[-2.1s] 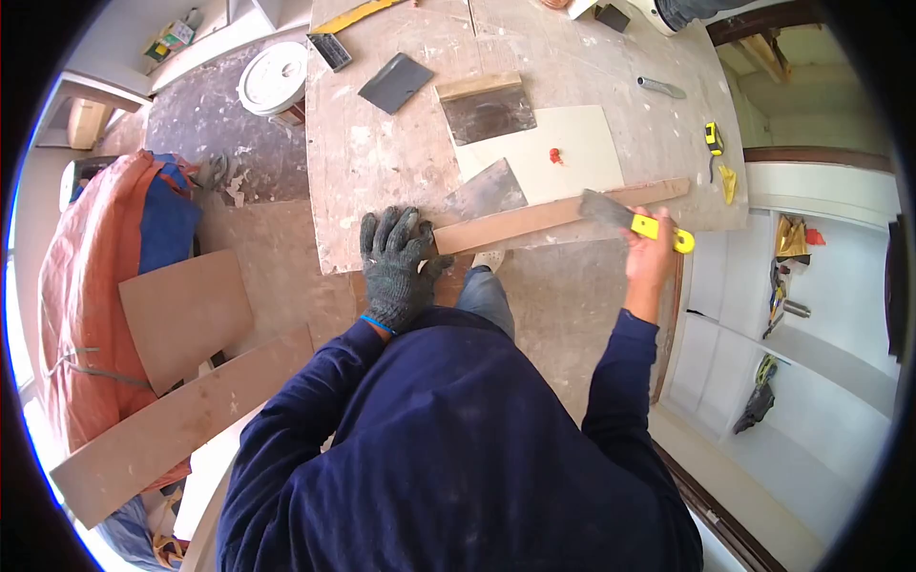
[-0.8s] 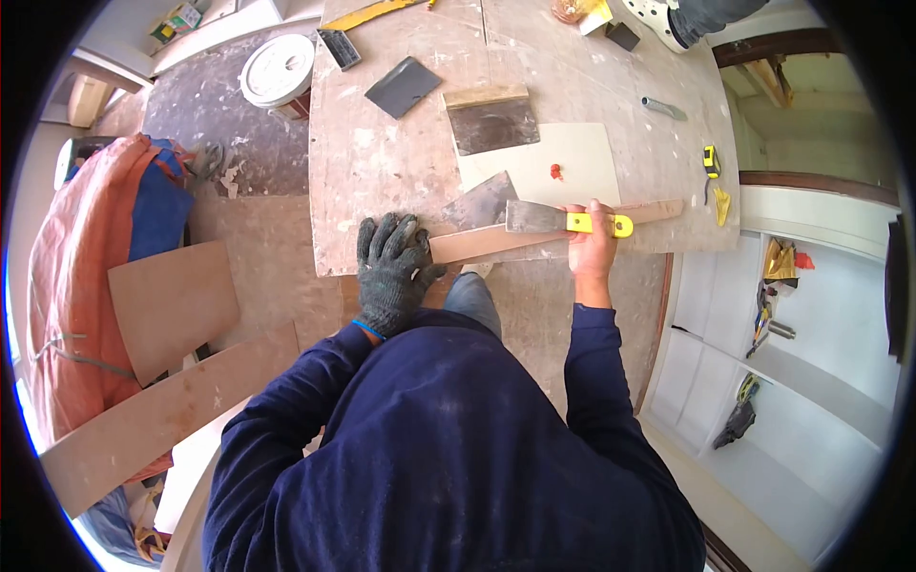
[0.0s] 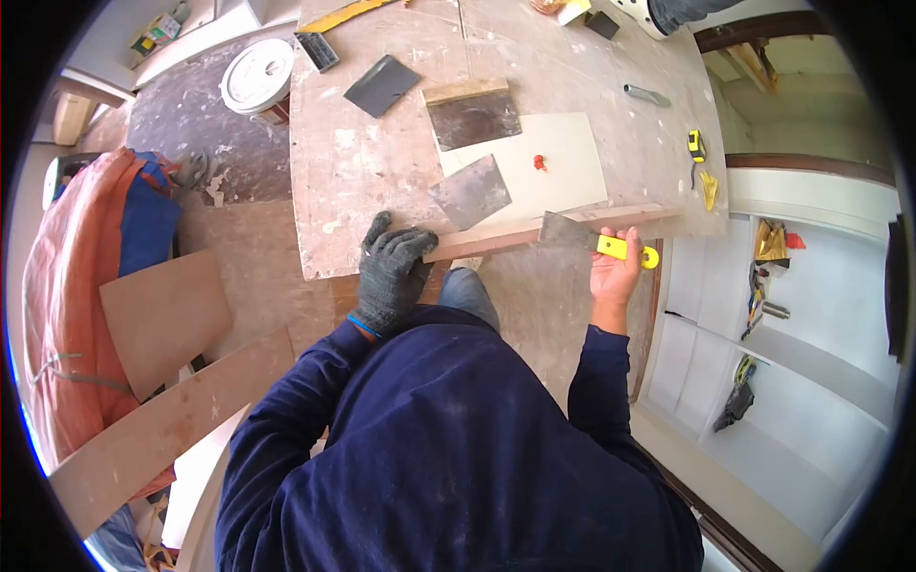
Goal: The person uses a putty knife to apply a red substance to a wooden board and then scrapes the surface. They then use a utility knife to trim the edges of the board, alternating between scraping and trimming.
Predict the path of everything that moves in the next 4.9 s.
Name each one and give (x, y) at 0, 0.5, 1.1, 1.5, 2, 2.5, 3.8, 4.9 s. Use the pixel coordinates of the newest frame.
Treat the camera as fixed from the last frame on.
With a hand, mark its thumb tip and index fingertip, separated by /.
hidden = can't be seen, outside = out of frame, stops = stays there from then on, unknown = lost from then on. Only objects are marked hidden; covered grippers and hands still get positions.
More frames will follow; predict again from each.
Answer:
yellow-handled putty knife: (598, 243) (531, 230) (529, 247) (653, 255) (684, 224) (698, 214) (665, 187) (651, 185)
long wooden strip: (537, 233) (541, 229) (544, 222) (559, 212) (582, 204) (598, 198) (572, 220) (569, 226)
left hand: (430, 261)/(431, 242) (427, 247)/(429, 230) (430, 247)/(428, 225) (430, 242)/(430, 215) (465, 226)/(458, 199) (570, 217)/(568, 186) (537, 160)/(513, 146) (467, 207)/(427, 210)
right hand: (637, 233)/(625, 235) (558, 206)/(551, 204) (560, 224)/(546, 225) (680, 246)/(670, 245) (703, 215)/(699, 217) (711, 199)/(703, 194) (677, 170)/(648, 193) (657, 168)/(639, 194)

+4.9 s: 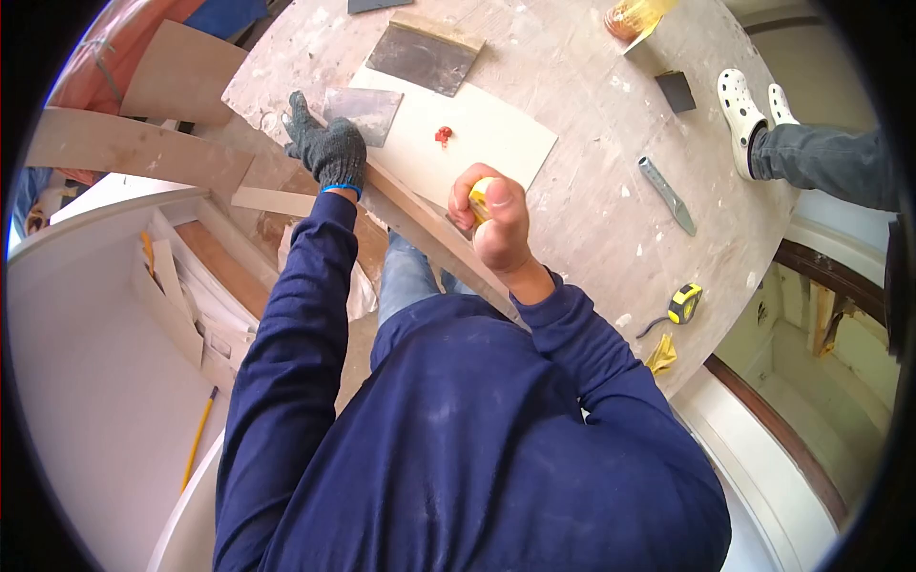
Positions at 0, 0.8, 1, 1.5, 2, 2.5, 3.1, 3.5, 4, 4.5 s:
yellow-handled putty knife: (478, 204) (451, 223) (476, 208) (480, 226) (492, 225) (491, 288) (459, 262) (472, 260) (464, 250) (466, 235)
right hand: (489, 177)/(464, 210) (445, 211)/(436, 222) (496, 183)/(459, 209) (513, 217)/(466, 232) (531, 200)/(481, 218) (549, 313)/(473, 281) (462, 264)/(442, 260) (484, 261)/(456, 260) (471, 253)/(453, 258) (494, 226)/(453, 231)

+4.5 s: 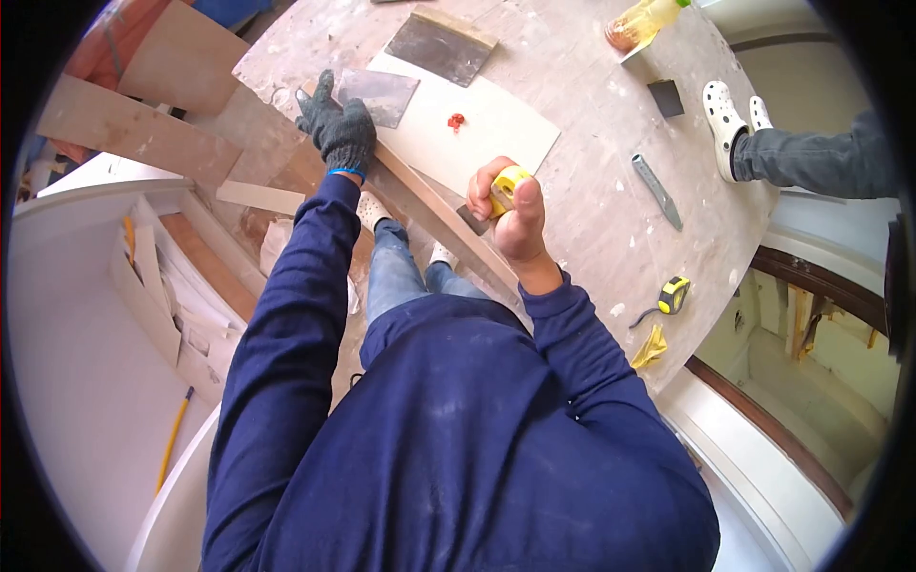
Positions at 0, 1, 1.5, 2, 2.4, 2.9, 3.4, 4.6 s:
yellow-handled putty knife: (497, 196) (507, 183) (491, 167) (496, 165) (505, 164) (492, 165) (468, 149) (448, 167)
left hand: (355, 95)/(328, 72) (355, 101)/(330, 74) (360, 99)/(332, 73) (356, 101)/(332, 75) (355, 100)/(327, 78) (359, 96)/(331, 71) (350, 104)/(313, 80) (341, 108)/(311, 83)
right hand: (531, 183)/(478, 197) (529, 165)/(489, 182) (489, 158)/(466, 167) (500, 155)/(466, 154) (522, 149)/(480, 165) (505, 140)/(476, 158) (422, 135)/(427, 142) (417, 164)/(426, 180)

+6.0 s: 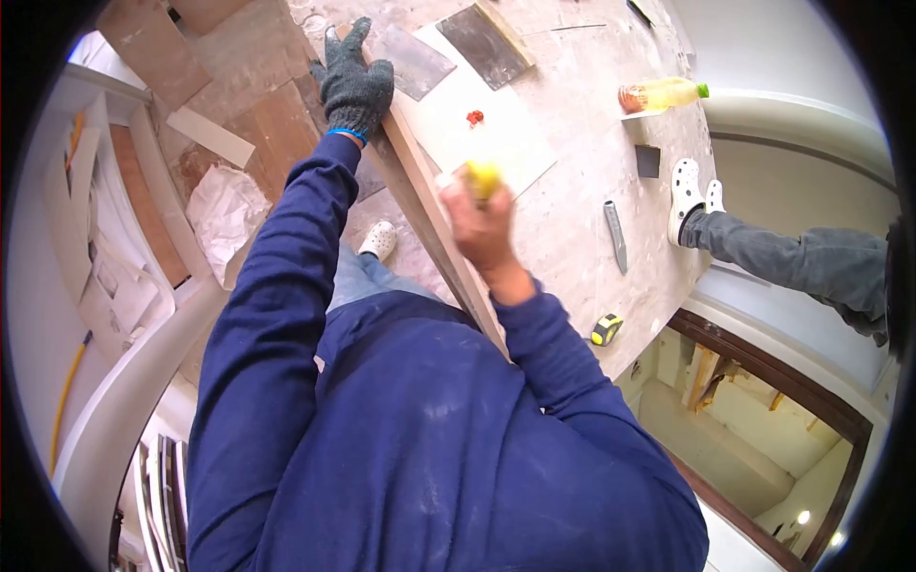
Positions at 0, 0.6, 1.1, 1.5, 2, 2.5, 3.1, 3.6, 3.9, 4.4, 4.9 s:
yellow-handled putty knife: (475, 194) (495, 186) (524, 198) (522, 210) (486, 216) (494, 209) (520, 225) (526, 202) (532, 216) (534, 234) (526, 235)
right hand: (443, 182)/(449, 183) (458, 180)/(460, 181) (471, 190)/(476, 194) (474, 195)/(479, 204) (454, 202)/(456, 204) (463, 203)/(468, 210) (478, 210)/(485, 217) (512, 181)/(517, 196) (519, 195)/(524, 211) (556, 209)/(546, 223) (551, 207)/(543, 221)

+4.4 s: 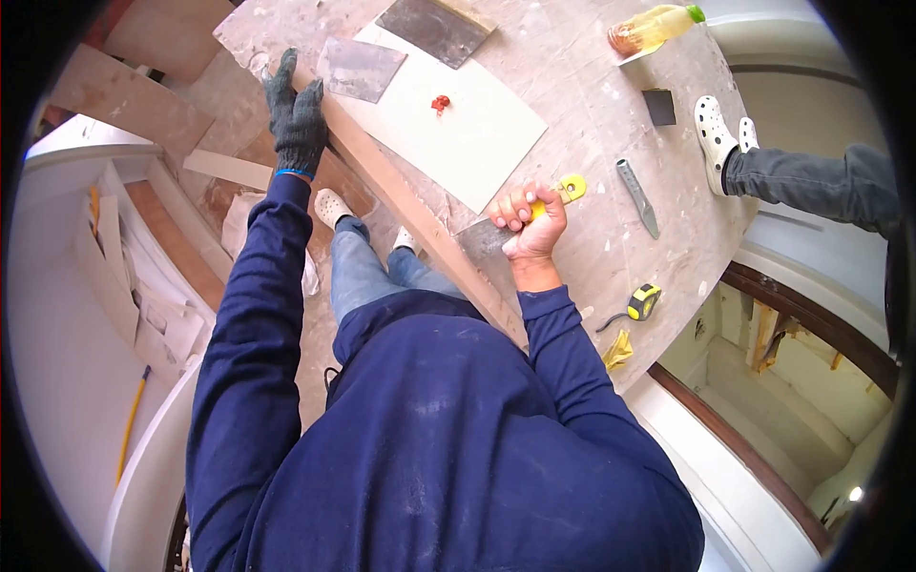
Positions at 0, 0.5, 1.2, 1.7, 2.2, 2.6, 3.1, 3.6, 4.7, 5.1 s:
yellow-handled putty knife: (524, 217) (517, 219) (459, 216) (494, 193) (472, 225) (512, 231) (488, 263) (499, 250) (572, 309) (553, 336)
long wooden strip: (392, 189) (402, 189) (409, 182) (409, 185) (398, 179) (390, 178) (382, 179) (387, 167) (415, 202) (425, 207)
left hand: (317, 84)/(294, 54) (319, 82)/(294, 54) (327, 82)/(300, 51) (326, 81)/(299, 49) (321, 85)/(297, 54) (321, 84)/(295, 51) (323, 105)/(303, 73) (456, 217)/(456, 200) (484, 259)/(477, 243) (485, 243)/(492, 230)
right hand: (543, 185)/(536, 203) (540, 183)/(534, 201) (417, 207)/(430, 213) (465, 181)/(463, 193) (449, 219)/(456, 212) (480, 230)/(495, 225) (463, 262)/(476, 251) (472, 249)/(486, 242) (602, 298)/(592, 286) (598, 362)/(587, 353)

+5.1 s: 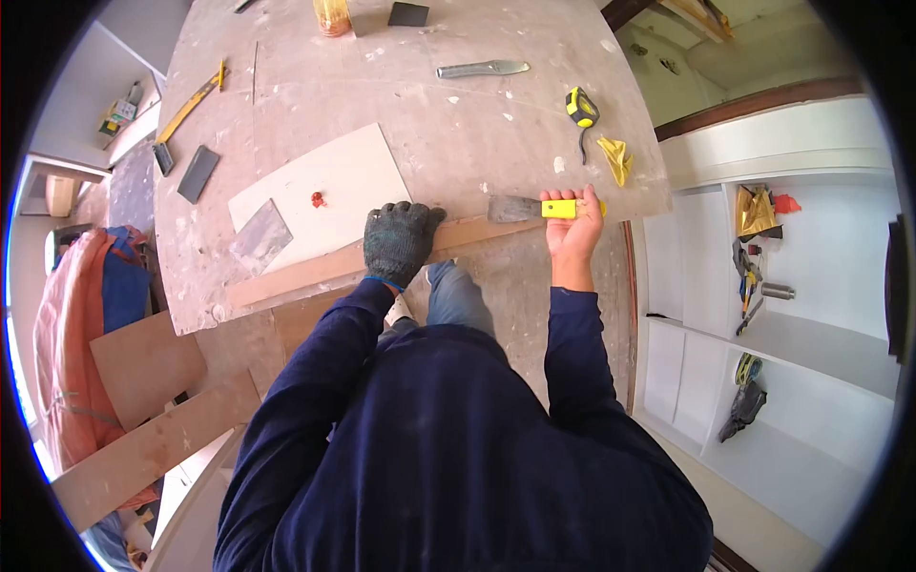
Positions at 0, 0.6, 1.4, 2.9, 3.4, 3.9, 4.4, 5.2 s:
yellow-handled putty knife: (544, 209) (554, 205) (558, 196) (506, 201) (545, 196) (498, 205) (517, 196) (548, 195)
left hand: (433, 223)/(428, 211) (416, 222)/(425, 174) (416, 218)/(425, 174) (355, 216)/(350, 181) stops
right hand: (589, 184)/(577, 188) (604, 173)/(590, 187) (605, 165)/(591, 180) (547, 159)/(537, 176) (586, 163)/(573, 177) (533, 161)/(523, 179) (560, 155)/(547, 172) (598, 163)/(582, 177)

